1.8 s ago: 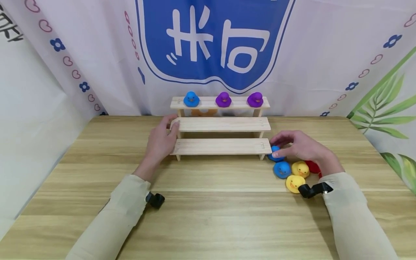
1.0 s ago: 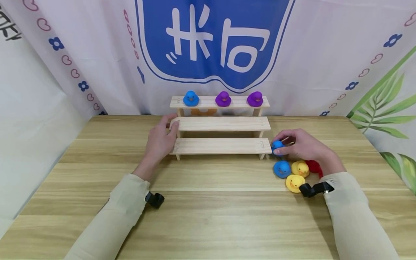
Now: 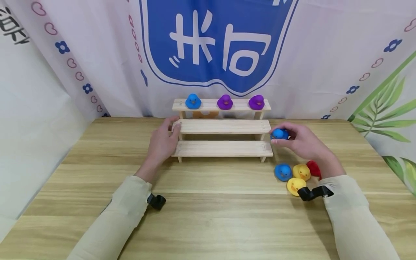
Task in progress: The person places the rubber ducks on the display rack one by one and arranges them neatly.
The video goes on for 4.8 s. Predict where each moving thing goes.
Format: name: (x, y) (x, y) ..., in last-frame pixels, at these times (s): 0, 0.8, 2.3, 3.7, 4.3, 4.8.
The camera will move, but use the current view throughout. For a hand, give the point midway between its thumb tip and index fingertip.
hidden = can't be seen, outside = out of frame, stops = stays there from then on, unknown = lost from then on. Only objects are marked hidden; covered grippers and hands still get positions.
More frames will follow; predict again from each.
blue rubber duck: (280, 135) (268, 131) (200, 124) stops
right hand: (265, 136) (256, 133) (193, 123) (192, 123) (208, 125) (227, 128)

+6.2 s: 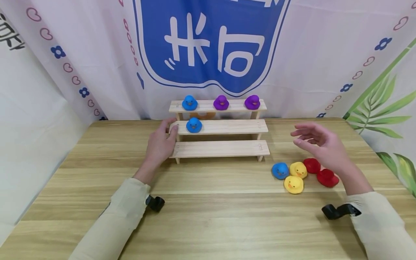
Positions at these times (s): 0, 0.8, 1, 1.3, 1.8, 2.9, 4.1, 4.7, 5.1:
red rubber duck: (311, 166) (311, 166) (311, 166) (311, 166) (310, 164) (307, 158) (288, 140) (264, 133) (249, 129)
right hand: (289, 134) (305, 152) (306, 154) (303, 158) (298, 164) (299, 156) (283, 140) (259, 132) (244, 128)

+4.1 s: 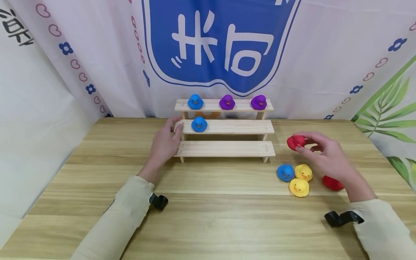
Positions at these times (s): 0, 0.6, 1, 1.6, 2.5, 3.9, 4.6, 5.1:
red rubber duck: (296, 142) (271, 134) (256, 129) (231, 125) stops
right hand: (290, 141) (265, 133) (250, 129) (225, 124) (223, 125) (256, 137) (279, 148) (281, 161)

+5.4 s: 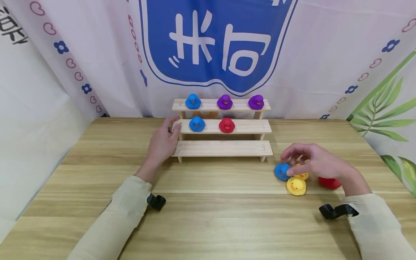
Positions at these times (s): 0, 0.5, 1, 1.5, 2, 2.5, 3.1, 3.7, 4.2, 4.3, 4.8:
blue rubber duck: (282, 172) (282, 172) (281, 169) (282, 157) (281, 149) (279, 143) (275, 132) (262, 127) (260, 124) stops
right hand: (278, 164) (274, 170) (272, 167) (274, 156) (273, 147) (271, 141) (267, 129) (256, 124) stops

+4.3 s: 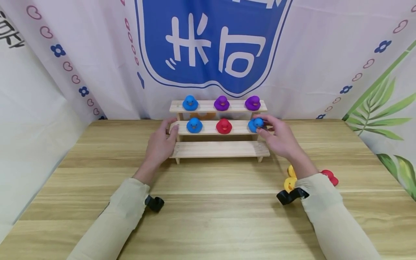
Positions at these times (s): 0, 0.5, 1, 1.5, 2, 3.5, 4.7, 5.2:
yellow rubber duck: (292, 171) (292, 171) (292, 171) (292, 171) (292, 171) (297, 169) (287, 157) (272, 153)
right hand: (250, 122) (251, 123) (263, 127) (282, 140) (292, 155) (287, 166) (278, 156) (263, 151)

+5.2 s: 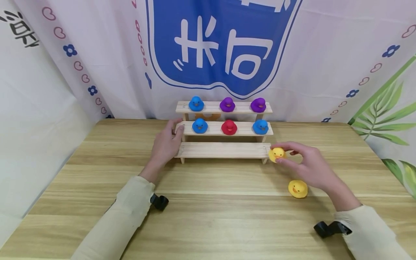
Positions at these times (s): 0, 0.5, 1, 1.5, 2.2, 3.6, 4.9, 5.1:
yellow rubber duck: (277, 155) (255, 151) (226, 154) (211, 154) (202, 150) stops
right hand: (268, 153) (246, 150) (217, 153) (203, 153) (195, 149) (208, 150) (272, 159) (278, 163)

